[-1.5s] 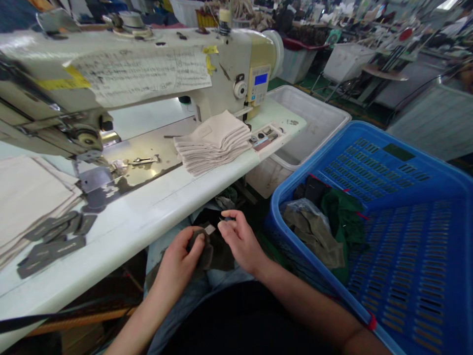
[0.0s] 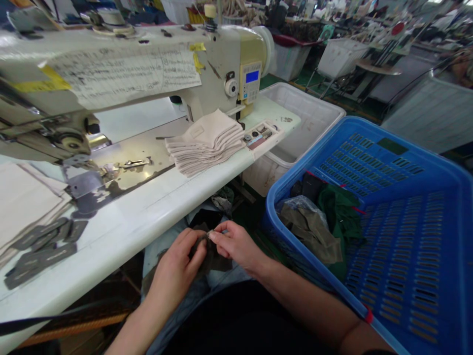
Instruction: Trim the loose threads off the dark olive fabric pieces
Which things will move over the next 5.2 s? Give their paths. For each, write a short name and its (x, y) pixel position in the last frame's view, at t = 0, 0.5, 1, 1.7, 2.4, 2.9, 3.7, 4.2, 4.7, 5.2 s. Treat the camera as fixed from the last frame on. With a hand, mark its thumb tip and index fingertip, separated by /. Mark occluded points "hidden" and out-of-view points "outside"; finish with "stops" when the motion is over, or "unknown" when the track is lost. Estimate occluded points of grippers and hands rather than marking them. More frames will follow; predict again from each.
dark olive fabric piece: (208, 252) (205, 255) (212, 251) (202, 253) (207, 254) (195, 243) (202, 244) (211, 251) (208, 254) (199, 254)
metal thread snips: (220, 233) (225, 233) (230, 221) (214, 230) (210, 234) (216, 238) (220, 240) (234, 230) (229, 223) (212, 233)
small fabric label: hidden hidden (212, 230) (204, 232) (204, 236) hidden hidden (213, 233) (211, 232) (206, 232)
left hand: (207, 241)/(209, 243) (206, 241)/(207, 243) (204, 236)/(201, 243) (202, 236)/(200, 240) (207, 241)/(207, 244) (199, 236)/(183, 226) (203, 233)/(192, 240) (210, 240)/(206, 245) (213, 236)/(210, 233) (205, 235)/(202, 234)
right hand: (206, 234)/(215, 235) (209, 233)/(213, 235) (215, 225)/(219, 233) (214, 226)/(208, 223) (205, 235)/(211, 236) (209, 239)/(209, 242) (213, 239)/(210, 235) (219, 229)/(217, 235) (214, 225)/(220, 234) (211, 232)/(210, 230)

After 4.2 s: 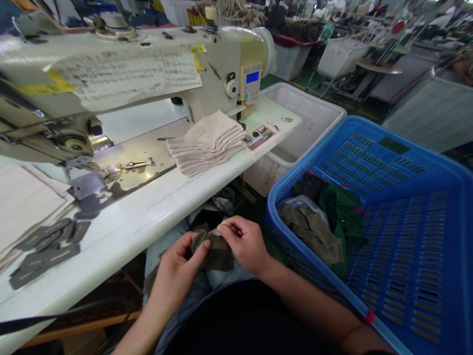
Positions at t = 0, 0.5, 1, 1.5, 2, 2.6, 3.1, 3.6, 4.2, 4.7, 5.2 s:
dark olive fabric piece: (213, 251) (210, 254) (201, 254) (205, 255) (206, 257) (213, 251) (208, 253) (206, 252) (207, 254) stops
metal thread snips: (235, 230) (230, 223) (214, 233) (215, 238) (219, 236) (230, 218) (222, 227) (212, 235) (213, 235) (213, 235) (221, 233)
left hand: (212, 240)/(208, 245) (215, 236)/(211, 233) (207, 235)/(204, 234) (210, 239)/(209, 238) (211, 241)/(212, 242) (205, 240)/(201, 243) (207, 235)/(207, 236) (206, 238)/(208, 238) (207, 238)/(209, 241) (206, 237)/(208, 240) (209, 240)/(211, 242)
right hand: (220, 229)/(218, 236) (216, 225)/(222, 234) (213, 233)/(211, 230) (211, 233)/(211, 235) (209, 236)/(215, 239) (216, 223)/(219, 231) (213, 228)/(216, 232) (212, 232)/(209, 233) (211, 234)/(212, 237) (211, 232)/(211, 237) (208, 234)/(213, 237)

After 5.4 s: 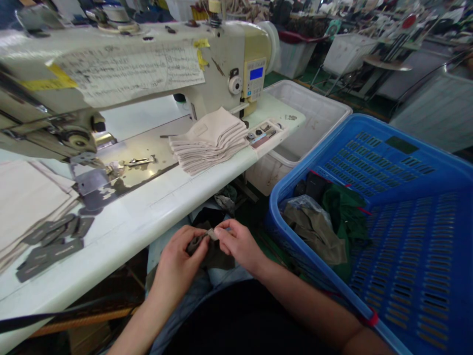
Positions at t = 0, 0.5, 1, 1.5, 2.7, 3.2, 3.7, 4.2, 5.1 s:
metal thread snips: (225, 230) (226, 234) (226, 225) (215, 231) (228, 231) (220, 235) (230, 232) (215, 231) (230, 221)
right hand: (214, 228)/(217, 234) (213, 234)/(215, 238) (212, 228)/(217, 234) (214, 234)/(211, 232) (213, 232)/(216, 236) (212, 239)/(213, 241) (216, 230)/(216, 232) (214, 230)/(214, 233) (216, 226)/(220, 228)

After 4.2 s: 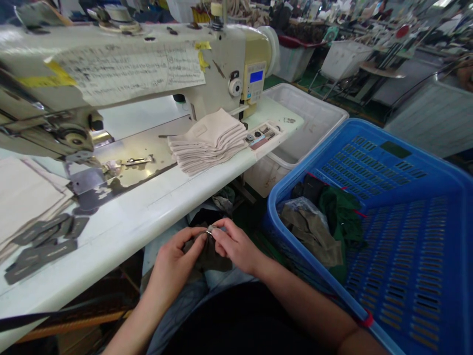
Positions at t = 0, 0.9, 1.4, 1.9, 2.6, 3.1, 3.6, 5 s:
dark olive fabric piece: (210, 253) (211, 252) (209, 247) (298, 196) (294, 207) stops
metal thread snips: (213, 232) (228, 222) (247, 206) (237, 219) (221, 240) (226, 226) stops
small fabric label: (210, 230) (213, 232) (234, 212) (222, 218) (204, 226) (208, 231) stops
left hand: (207, 235)/(208, 233) (209, 238)/(209, 237) (204, 232)/(200, 236) (282, 214)/(277, 198) (207, 227)/(206, 230) (213, 234)/(209, 231) (212, 230)/(208, 228) (215, 229)/(210, 226)
right hand: (212, 231)/(211, 234) (214, 226)/(219, 228) (232, 207)/(236, 215) unknown

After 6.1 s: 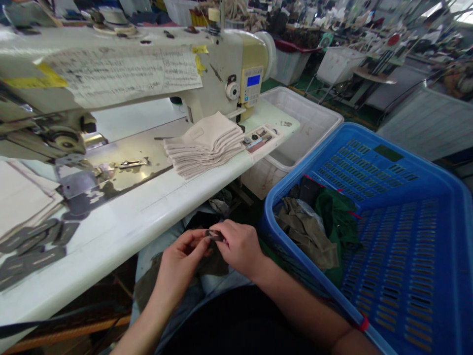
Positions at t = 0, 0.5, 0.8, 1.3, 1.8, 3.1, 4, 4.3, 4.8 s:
metal thread snips: (217, 236) (244, 222) (232, 222) (237, 213) (232, 216) (224, 231) (227, 232) (221, 237) (224, 216)
small fabric label: (210, 236) (209, 226) (211, 229) (214, 236) (210, 230) (208, 231) (207, 230) (212, 235) (210, 230)
left hand: (214, 238)/(211, 235) (210, 229)/(204, 230) (220, 239)/(218, 215) (227, 239)/(224, 234) (212, 230)/(214, 221) (216, 233)/(210, 231) (217, 233)/(212, 231) (221, 239)/(216, 235) (216, 234)/(213, 231)
right hand: (212, 235)/(210, 233) (233, 217)/(231, 223) (224, 224)/(223, 230) (227, 217)/(226, 223) (233, 218)/(228, 219) (219, 232)/(215, 225) (218, 231)/(218, 222) (217, 238)/(217, 236) (224, 224)/(223, 215)

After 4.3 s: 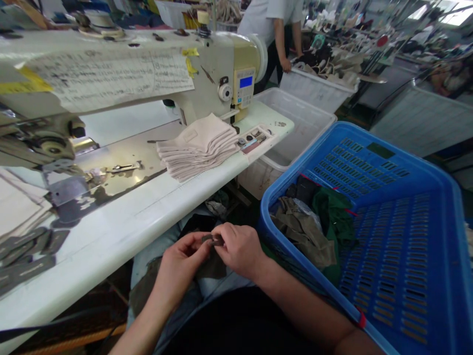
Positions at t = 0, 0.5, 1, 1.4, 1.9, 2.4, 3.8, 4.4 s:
metal thread snips: (217, 240) (220, 218) (219, 235) (222, 228) (215, 241) (220, 229) (227, 230) (214, 232)
left hand: (217, 242)/(213, 238) (212, 237)/(209, 233) (213, 237)/(211, 235) (214, 239)/(212, 235) (215, 247)/(215, 242) (211, 239)/(208, 237) (215, 239)/(208, 242) (211, 235)/(203, 237)
right hand: (213, 240)/(213, 238) (220, 226)/(219, 217) (214, 237)/(211, 230) (215, 231)/(214, 224) (213, 239)/(216, 236) (218, 232)/(217, 225) (214, 233)/(213, 235) (212, 237)/(207, 229)

